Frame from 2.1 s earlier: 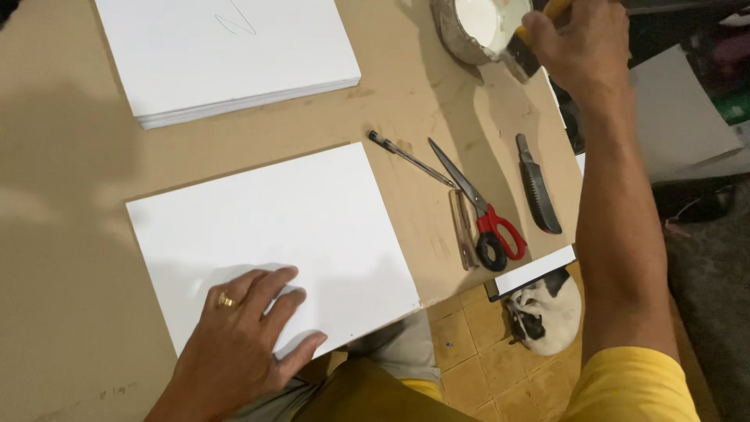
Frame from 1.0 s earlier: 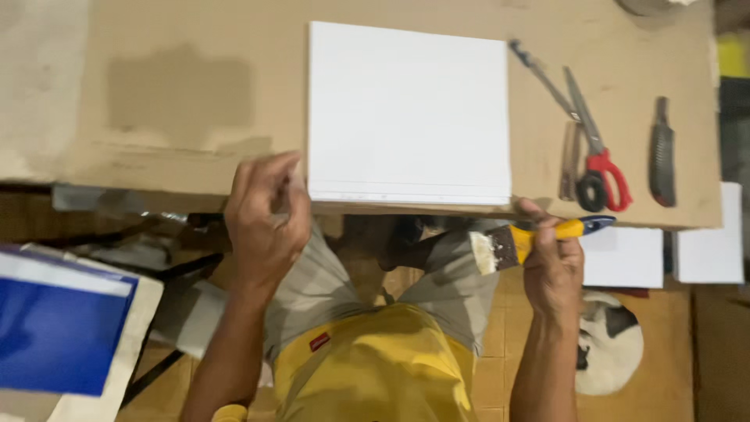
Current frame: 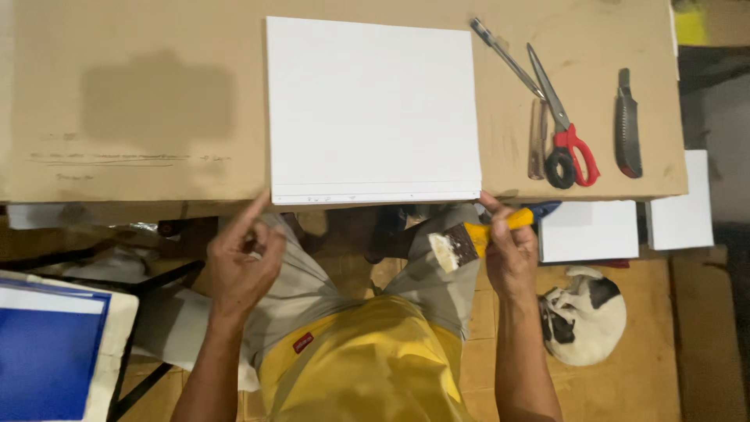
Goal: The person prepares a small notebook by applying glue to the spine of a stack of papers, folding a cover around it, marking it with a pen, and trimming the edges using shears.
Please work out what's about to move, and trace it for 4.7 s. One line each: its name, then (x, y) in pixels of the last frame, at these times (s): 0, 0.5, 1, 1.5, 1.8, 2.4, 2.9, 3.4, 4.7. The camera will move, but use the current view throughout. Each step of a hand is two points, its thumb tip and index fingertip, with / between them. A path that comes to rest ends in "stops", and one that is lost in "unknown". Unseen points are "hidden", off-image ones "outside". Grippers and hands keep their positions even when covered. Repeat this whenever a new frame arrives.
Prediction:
yellow-handled glue brush: (487, 233) (502, 264) (436, 208) (367, 203) (539, 200) (283, 237) (259, 237) (254, 261) (525, 218)
left hand: (276, 230)/(261, 192) (373, 134)/(375, 114) (372, 150)/(364, 124) (368, 146)/(364, 122) (367, 146)/(364, 121) (371, 154)/(364, 125) (373, 154)/(360, 126) (374, 153)/(360, 126) (370, 153)/(370, 126)
right hand: (502, 220)/(498, 222) (497, 263)/(502, 255) (419, 210)/(429, 202) (357, 216)/(367, 203) (512, 199)/(521, 194) (295, 257)/(297, 229) (285, 246)/(278, 228) (272, 250)/(271, 249) (504, 205)/(513, 202)

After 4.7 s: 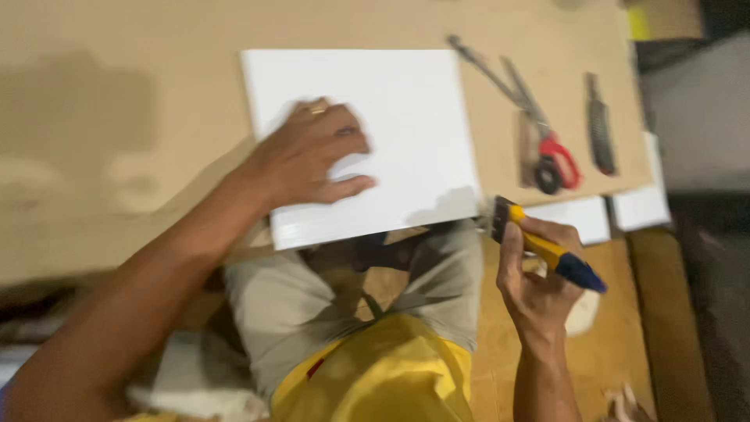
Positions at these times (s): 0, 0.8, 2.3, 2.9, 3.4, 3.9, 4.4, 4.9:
yellow-handled glue brush: (539, 245) (592, 130) (618, 38) stops
white folded cover sheet: hidden hidden (421, 94) (532, 49) (599, 29) (587, 27) (609, 32) (487, 121)
loose white paper sheet: hidden hidden hidden (359, 131) (343, 27) outside outside outside
left hand: (368, 185)/(362, 156) (374, 174)/(360, 154) (376, 163)/(378, 136) (308, 117)/(275, 63) outside outside (649, 214)/(714, 110) (375, 180)/(309, 195)
right hand: (509, 228)/(518, 224) (588, 123)/(583, 134) (476, 105)/(473, 105) (568, 120)/(555, 96) (583, 122)/(566, 101) (583, 118)/(569, 92) (601, 157)/(641, 148) (613, 151)/(619, 182)

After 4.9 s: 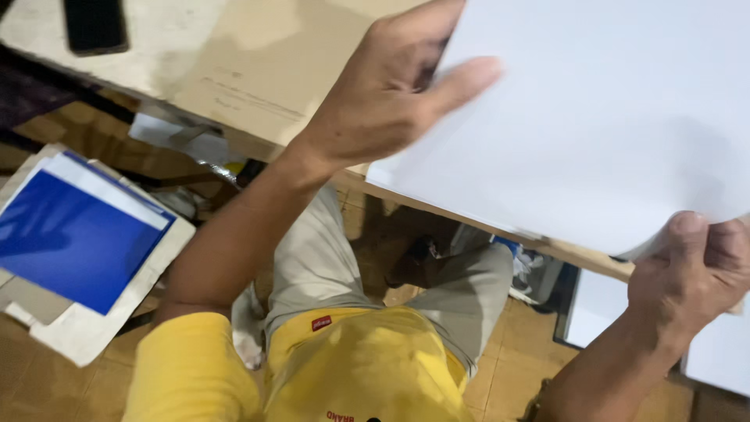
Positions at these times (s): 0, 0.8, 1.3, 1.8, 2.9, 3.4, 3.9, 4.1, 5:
white folded cover sheet: (580, 117) (484, 143) (476, 147) (469, 147) (469, 141) (473, 131) stops
left hand: (492, 71)/(448, 63) (387, 196)/(377, 159) (385, 189)/(380, 168) (381, 193)/(377, 183) (377, 186)/(376, 182) (383, 177)/(383, 170) (380, 178)/(383, 172) (381, 174)/(384, 169) (467, 207)/(478, 203)
right hand: (689, 212)/(686, 246) (552, 188)/(550, 187) (550, 191)/(556, 185) (539, 196)/(556, 191) (534, 242)/(532, 233) (537, 228)/(534, 222) (511, 220)/(522, 216) (426, 202)/(428, 193) (524, 223)/(525, 216)

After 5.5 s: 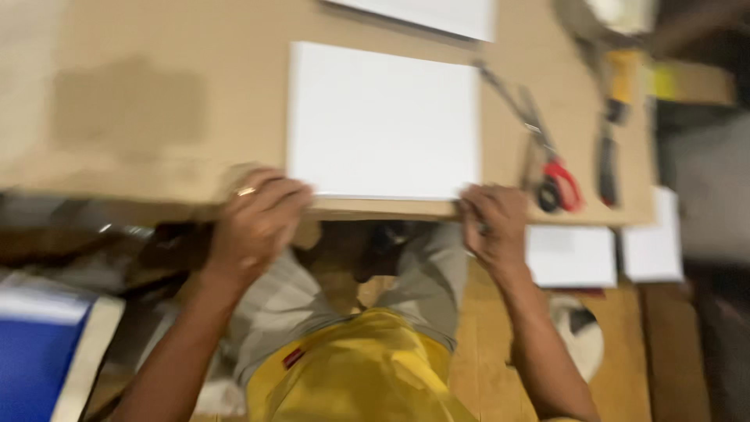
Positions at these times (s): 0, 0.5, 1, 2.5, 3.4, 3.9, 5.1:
stack of white notebook pages: (384, 125) (384, 125) (384, 125) (384, 125) (384, 125) (384, 125) (342, 165)
white folded cover sheet: (384, 124) (384, 124) (384, 124) (384, 124) (384, 124) (384, 124) (341, 166)
flat brown folding stick: (529, 162) (503, 155) (436, 194) (316, 189) (520, 179) (518, 56) (519, 73)
ballpoint pen: (503, 93) (503, 93) (503, 93) (503, 93) (503, 93) (503, 93) (402, 136)
left hand: (301, 208)/(311, 195) (311, 181)/(304, 176) (299, 193)/(303, 132) (296, 200)/(299, 133) (326, 212)/(317, 194) (477, 127)/(457, 63) (368, 255)/(400, 223)
right hand: (460, 199)/(460, 197) (508, 176)/(523, 149) (422, 225)/(432, 181) (327, 230)/(333, 178) (522, 184)/(522, 172) (496, 91)/(499, 59) (369, 157)/(358, 159)

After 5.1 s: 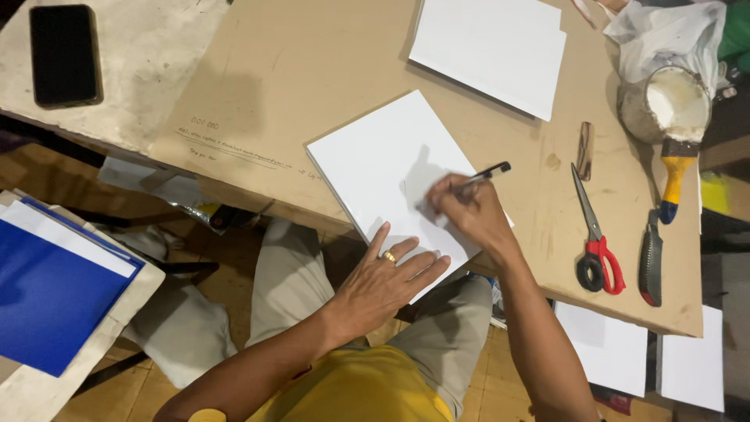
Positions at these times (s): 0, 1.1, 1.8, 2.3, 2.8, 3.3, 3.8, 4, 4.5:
stack of white notebook pages: (408, 193) (503, 115) (366, 180) (370, 180) (385, 182) (392, 176) (398, 215) stops
ballpoint pen: (471, 182) (644, 190) hidden hidden hidden hidden hidden hidden hidden
red and black scissors: (594, 236) (594, 236) (611, 290) (490, 358) (482, 343) (466, 359) (447, 378) (445, 380) (431, 364)
left hand: (407, 281)/(448, 258) (488, 118)/(451, 135) (226, 219)/(192, 212) (405, 257)/(398, 238) (324, 224)/(332, 223) (424, 264)/(416, 261) (429, 309)/(419, 303) (431, 311)/(424, 305) (428, 313)/(417, 296)
right hand: (436, 192)/(426, 191) (633, 200)/(657, 192) (586, 322)/(592, 318) (459, 370)/(463, 366) (448, 366)/(448, 362) (424, 385)/(434, 381) outside/(413, 410) outside/(413, 414) (413, 405)/(397, 402)

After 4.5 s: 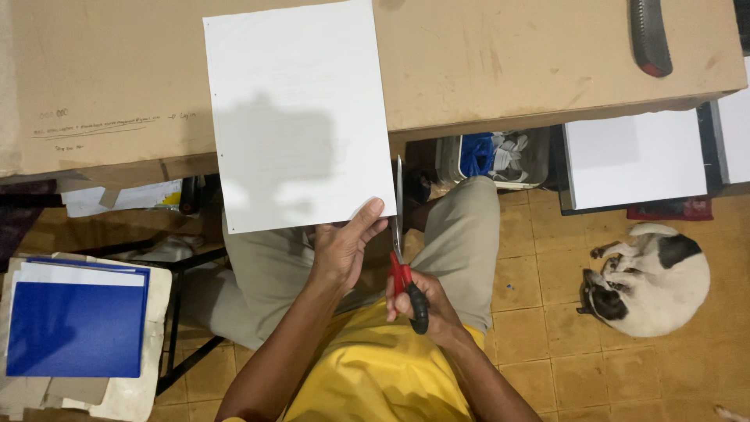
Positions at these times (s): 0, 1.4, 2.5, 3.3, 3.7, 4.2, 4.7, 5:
stack of white notebook pages: (300, 115) (306, 140) (307, 166) (311, 210) (311, 210) (311, 211) (311, 246) (310, 246)
red and black scissors: (400, 256) (403, 258) (421, 279) (404, 257) (404, 257) (409, 278) (401, 258) (400, 260)
left hand: (378, 207)/(366, 195) (328, 217)/(306, 196) (330, 242)/(312, 222) (332, 288)/(307, 261) (331, 288)/(318, 267) (330, 289)/(314, 266) (326, 312)/(306, 290) (322, 323)/(307, 305)
right hand: (391, 300)/(384, 302) (394, 298)/(396, 303) (421, 323)/(417, 329) (386, 291)/(389, 290) (386, 295)/(394, 296) (404, 319)/(417, 321) (383, 288)/(385, 286) (376, 289)/(381, 288)

